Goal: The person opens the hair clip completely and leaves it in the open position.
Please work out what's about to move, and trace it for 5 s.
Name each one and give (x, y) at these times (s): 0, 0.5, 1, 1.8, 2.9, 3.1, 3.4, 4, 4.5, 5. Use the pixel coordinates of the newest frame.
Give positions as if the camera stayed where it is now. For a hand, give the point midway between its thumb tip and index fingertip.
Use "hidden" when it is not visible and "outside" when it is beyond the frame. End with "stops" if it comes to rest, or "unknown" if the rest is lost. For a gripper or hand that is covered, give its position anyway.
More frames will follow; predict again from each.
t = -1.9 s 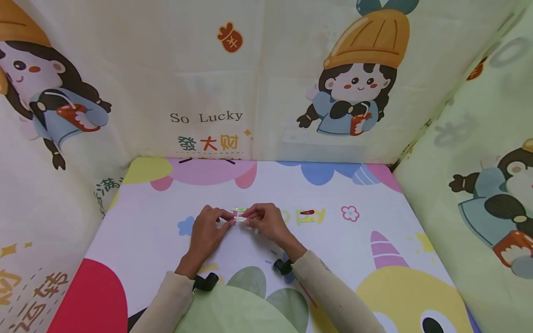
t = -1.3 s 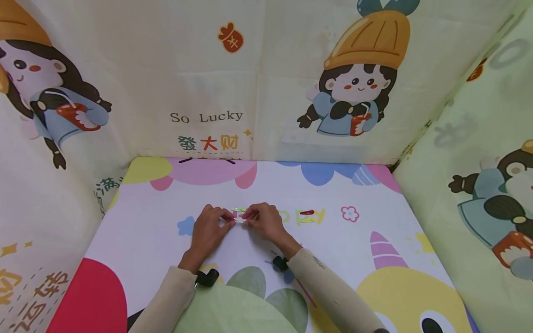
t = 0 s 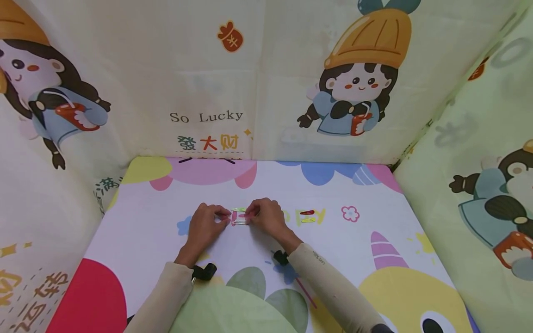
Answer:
left hand: (228, 218) (229, 210) (232, 210) (232, 205) (233, 206) (234, 206) (233, 206) (233, 209) stops
right hand: (246, 218) (246, 209) (243, 210) (242, 206) (244, 207) (244, 207) (243, 207) (243, 208) (242, 210) (242, 213)

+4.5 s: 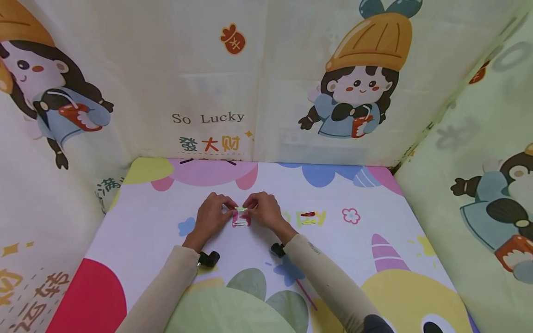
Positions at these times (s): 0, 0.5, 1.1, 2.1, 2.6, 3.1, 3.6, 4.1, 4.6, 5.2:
mint green snap hair clip: hidden hidden hidden (272, 214) (271, 214) (270, 212) (269, 205) stops
left hand: (234, 210) (234, 213) (232, 212) (264, 211) (267, 214) (266, 212) (264, 203) (264, 203) (264, 203) (266, 206)
right hand: (243, 211) (243, 214) (244, 212) (276, 209) (275, 214) (276, 212) (273, 206) stops

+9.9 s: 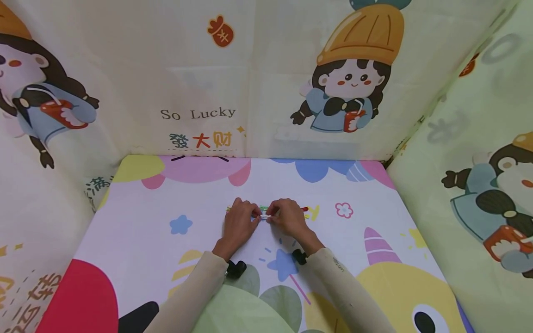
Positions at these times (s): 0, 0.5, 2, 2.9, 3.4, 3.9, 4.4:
left hand: (259, 218) (259, 216) (297, 210) (298, 209) (296, 204) stops
right hand: (266, 219) (269, 218) (310, 209) (307, 210) (303, 207) stops

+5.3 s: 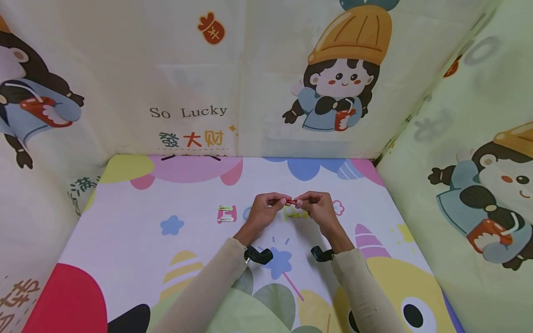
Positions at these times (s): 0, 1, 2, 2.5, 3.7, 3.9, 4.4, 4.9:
left hand: (288, 200) (289, 202) (289, 205) (288, 206) (291, 216) (291, 216) (291, 213) (291, 209)
right hand: (297, 201) (296, 201) (295, 206) (294, 207) (299, 215) (299, 216) (299, 213) (298, 210)

